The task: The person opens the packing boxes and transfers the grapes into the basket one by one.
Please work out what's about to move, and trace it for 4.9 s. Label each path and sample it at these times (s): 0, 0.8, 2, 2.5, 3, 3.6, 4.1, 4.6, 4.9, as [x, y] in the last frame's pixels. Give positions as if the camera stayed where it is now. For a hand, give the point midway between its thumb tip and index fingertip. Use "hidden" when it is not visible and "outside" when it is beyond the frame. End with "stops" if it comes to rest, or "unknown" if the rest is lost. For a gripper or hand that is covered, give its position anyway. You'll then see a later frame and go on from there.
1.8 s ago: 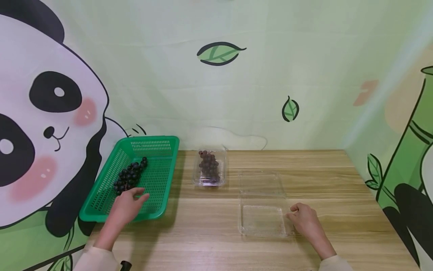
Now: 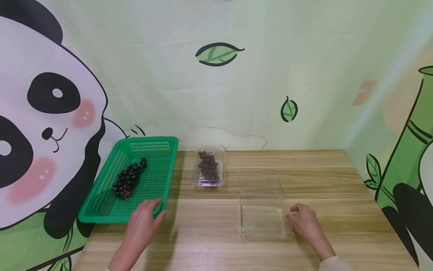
empty open clear plastic box: [263, 207] [263, 207] [265, 206] [274, 204] [284, 202] [294, 199] [303, 195] [313, 191] [319, 188]
right hand: [280, 206] [280, 206] [283, 205] [292, 203] [301, 202] [312, 200] [321, 197] [331, 193] [336, 191]

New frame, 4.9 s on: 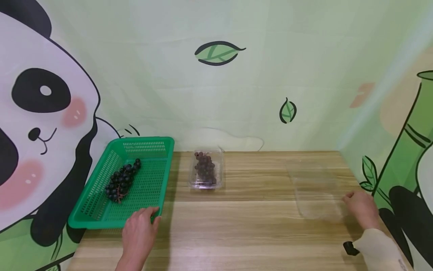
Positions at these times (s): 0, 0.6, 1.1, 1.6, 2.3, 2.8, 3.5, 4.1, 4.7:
empty open clear plastic box: [316, 190] [322, 187] [322, 183] [324, 181] stops
right hand: [333, 193] [341, 191] [344, 187] [346, 184] [346, 183] [345, 183] [340, 173] [322, 167] [308, 168]

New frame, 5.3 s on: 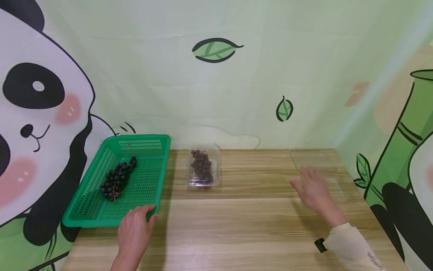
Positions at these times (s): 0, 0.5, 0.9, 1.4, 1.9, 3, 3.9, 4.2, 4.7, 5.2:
right hand: [287, 171] [273, 173] [264, 175] [251, 176] [241, 176] [222, 175] [217, 174] [215, 176] [215, 175] [215, 178]

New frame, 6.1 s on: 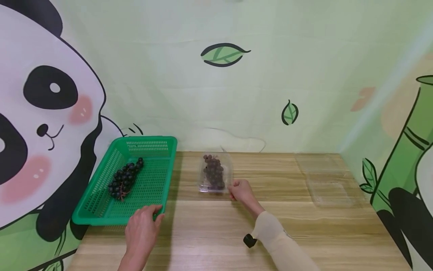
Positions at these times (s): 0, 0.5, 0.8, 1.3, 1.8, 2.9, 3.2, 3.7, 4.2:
closed clear plastic box of purple grapes: [215, 173] [221, 177] [224, 179] [228, 182] [231, 186] [235, 194] [236, 196] [237, 202] [237, 204]
right hand: [228, 185] [233, 189] [236, 191] [241, 195] [245, 199] [248, 205] [249, 208] [250, 213] [252, 216]

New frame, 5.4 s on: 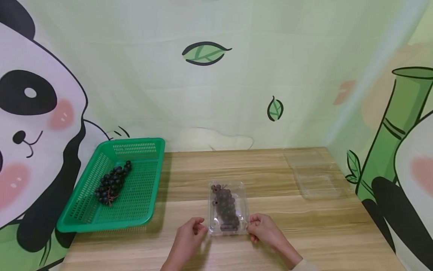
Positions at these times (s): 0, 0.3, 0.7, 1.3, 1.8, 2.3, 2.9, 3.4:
right hand: [242, 219] [242, 221] [242, 222] [242, 223] [242, 224] [240, 228] [238, 228] [247, 210]

